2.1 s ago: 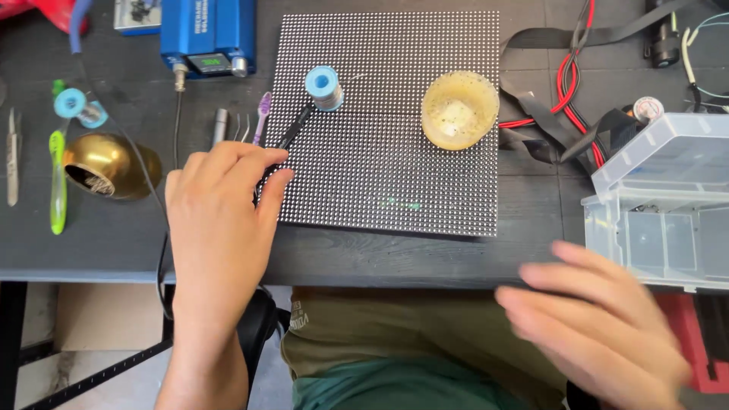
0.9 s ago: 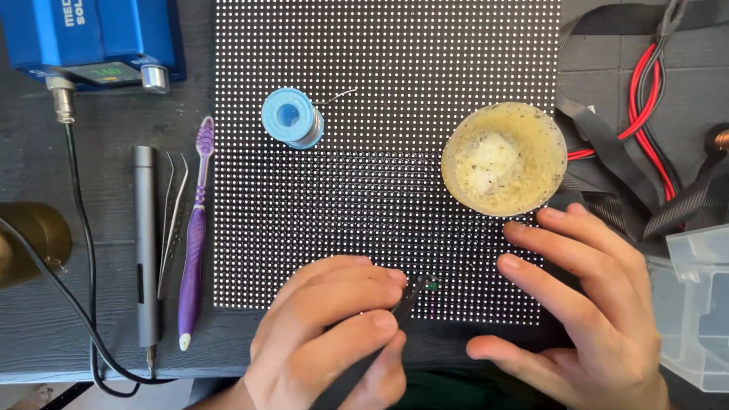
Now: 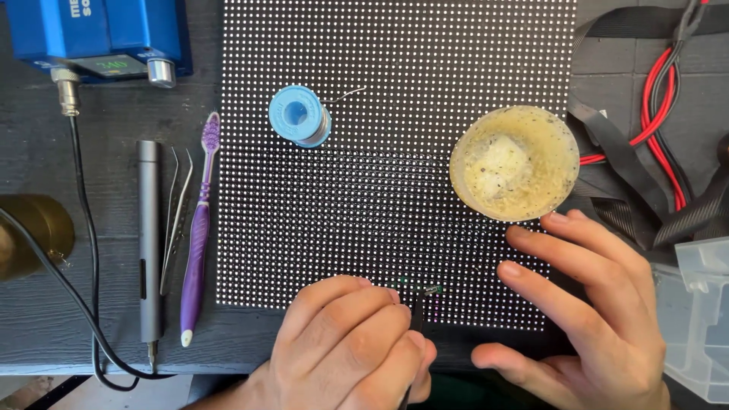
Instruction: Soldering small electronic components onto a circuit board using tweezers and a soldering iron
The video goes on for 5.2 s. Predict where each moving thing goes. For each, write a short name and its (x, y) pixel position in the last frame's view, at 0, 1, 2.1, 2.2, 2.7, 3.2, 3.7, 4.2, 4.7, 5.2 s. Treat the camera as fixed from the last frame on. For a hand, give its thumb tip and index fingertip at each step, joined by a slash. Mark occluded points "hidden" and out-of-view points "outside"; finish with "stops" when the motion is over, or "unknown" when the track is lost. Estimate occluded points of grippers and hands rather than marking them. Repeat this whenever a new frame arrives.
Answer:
black curved tweezers: (413, 347) outside outside outside outside (392, 365) (391, 357) (393, 353) outside (427, 403)
left hand: (424, 352)/(418, 342) outside outside outside (416, 399)/(416, 406) (411, 358)/(428, 372) (415, 348)/(378, 376) (422, 342)/(387, 379) outside outside
right hand: (479, 362)/(509, 270) (513, 398)/(511, 314) outside outside outside (506, 393)/(524, 333) (493, 374)/(506, 314) (498, 368)/(510, 312) (496, 399)/(508, 345) outside

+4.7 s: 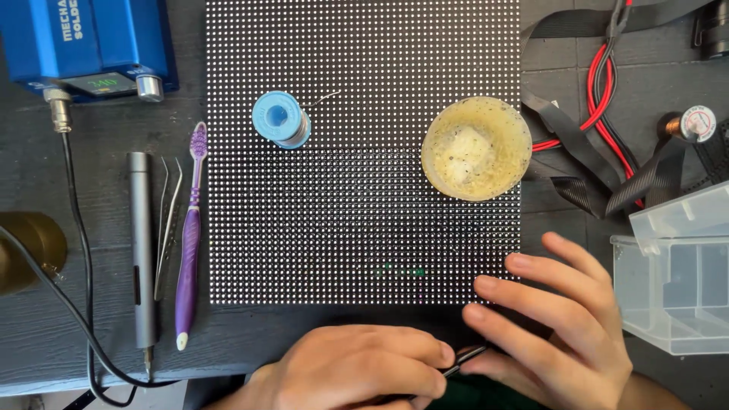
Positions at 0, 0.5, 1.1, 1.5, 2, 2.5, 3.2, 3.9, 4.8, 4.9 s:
black curved tweezers: (439, 377) (400, 363) (352, 346) (339, 336) (324, 362) outside outside outside outside outside
yellowish flux cup: (476, 148) (476, 148) (476, 148) (476, 148) (476, 148) (472, 170) (491, 304) (476, 308) (491, 309) (506, 292)
left hand: (405, 403)/(438, 384) (385, 379)/(363, 389) (364, 375)/(354, 351) (354, 344)/(350, 345) (339, 348)/(345, 341) outside outside outside outside outside
right hand: (469, 364)/(475, 314) outside/(538, 397) (510, 370)/(525, 394) (506, 400)/(490, 375) outside/(563, 407) (433, 232)/(554, 128) (453, 352)/(556, 364) (463, 349)/(545, 361) (462, 331)/(570, 332) (461, 317)/(603, 293)

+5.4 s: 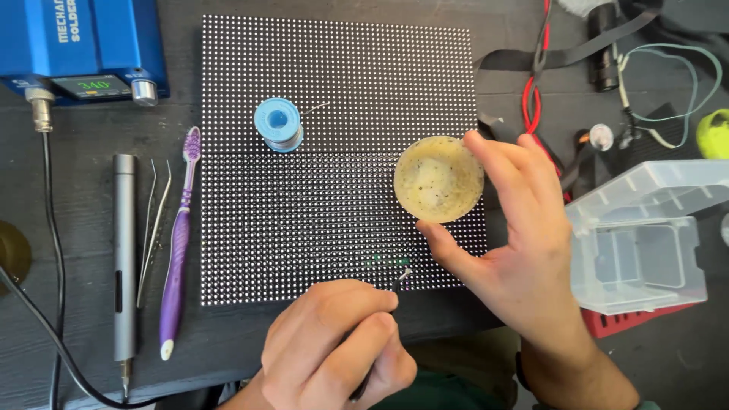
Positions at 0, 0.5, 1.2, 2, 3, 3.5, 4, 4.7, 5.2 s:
black curved tweezers: (374, 336) (381, 292) (380, 289) (374, 286) (378, 286) (379, 282) (383, 289) stops
yellowish flux cup: (439, 179) (433, 157) stops
left hand: (387, 330)/(385, 322) (391, 292)/(393, 287) (391, 281)/(394, 278) (370, 305)/(371, 304) (373, 295)/(378, 300) (375, 292)/(383, 292) (396, 304)/(392, 287) (397, 288)/(399, 287) (401, 297)/(397, 285)
right hand: (423, 220)/(472, 139) (481, 356)/(474, 331) (448, 316)/(468, 329) (464, 314)/(492, 332) (468, 335)/(479, 328) (476, 308)/(498, 321) (574, 271)/(524, 314) (576, 270)/(523, 307) (586, 278)/(525, 308)

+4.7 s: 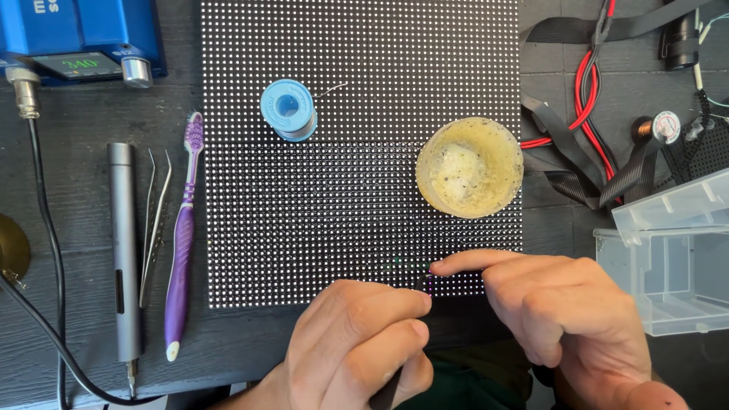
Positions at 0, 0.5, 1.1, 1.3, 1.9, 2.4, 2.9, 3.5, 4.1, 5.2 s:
black curved tweezers: (403, 338) (401, 337) (400, 336) (397, 336) (402, 321) (403, 322) (405, 325) (407, 327) (398, 327) (393, 324)
left hand: (412, 333)/(415, 330) (417, 346)/(413, 328) (412, 339)/(414, 329) (414, 342)/(410, 324) (420, 322)/(419, 311) (419, 325)/(420, 309) (416, 327)/(421, 316) (418, 337)/(423, 319) (415, 333)/(414, 314) (405, 326)/(408, 312)
right hand: (684, 396)/(566, 361) outside/(568, 363) (679, 402)/(563, 364) (688, 401)/(563, 364) outside/(552, 366) outside/(538, 372) outside/(530, 371) (507, 390)/(513, 370) outside/(549, 375) (512, 403)/(519, 373)

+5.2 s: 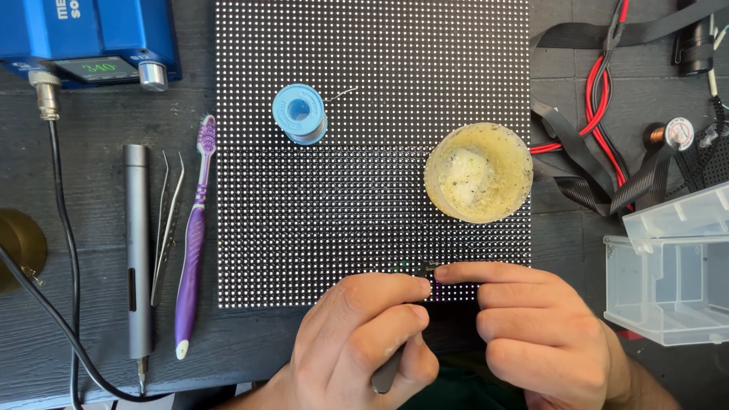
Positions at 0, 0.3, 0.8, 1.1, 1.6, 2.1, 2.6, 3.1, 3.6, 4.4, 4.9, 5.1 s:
black curved tweezers: (403, 323) (402, 324) (395, 328) (399, 327) (319, 248) (289, 230) stops
blue solder wire spool: (300, 114) (300, 114) (300, 114) (300, 114) (300, 114) (279, 147) outside outside outside (604, 350) (583, 323) (578, 325)
left hand: (415, 325)/(418, 312) (416, 325)/(416, 314) (410, 332)/(406, 315) (420, 349)/(412, 330) (321, 307)/(301, 348) (283, 214)/(252, 132) outside outside outside outside unknown
right hand: (522, 403)/(528, 375) (538, 398)/(542, 378) (552, 406)/(544, 380) outside/(544, 342) (515, 360)/(531, 306) outside/(567, 394) outside outside outside outside/(620, 377) (626, 389)/(630, 328) (602, 366)/(619, 325)

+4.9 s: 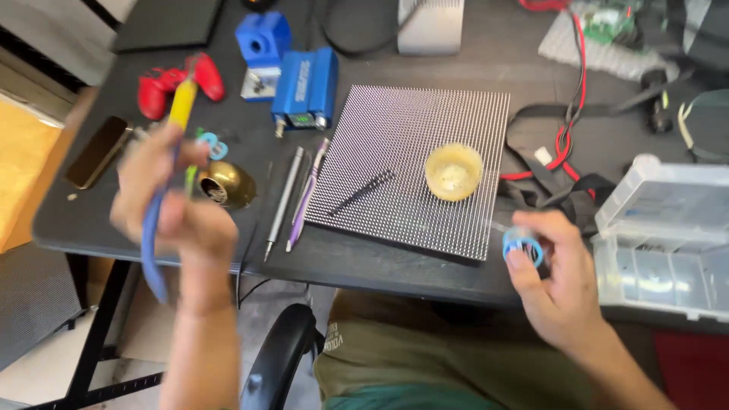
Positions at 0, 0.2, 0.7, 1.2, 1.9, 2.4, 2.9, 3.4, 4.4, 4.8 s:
blue solder wire spool: (522, 247) (515, 246) (511, 265) (512, 273) (510, 275) (511, 276) (507, 267) (501, 255) (214, 157) (194, 150)
yellow and blue soldering iron: (175, 131) (304, 172) (373, 197) (385, 210) (385, 216) (383, 215) (355, 211) (139, 209) (124, 236) (99, 252)
left hand: (172, 203)/(176, 160) (291, 203)/(292, 203) (347, 231)/(339, 213) (375, 220)/(391, 230) (379, 228)/(392, 233) (379, 229)/(388, 233) (340, 238)/(345, 226) (136, 208)/(157, 200) (116, 232)/(146, 226) (96, 242)/(124, 238)
right hand: (520, 255)/(523, 222) (504, 238)/(508, 211) (484, 254)/(495, 225) (482, 261)/(497, 231) (481, 267)/(491, 231) (483, 270)/(492, 231) (476, 254)/(488, 223) (465, 251)/(477, 226) (165, 174)/(164, 158) (147, 159)/(145, 152)

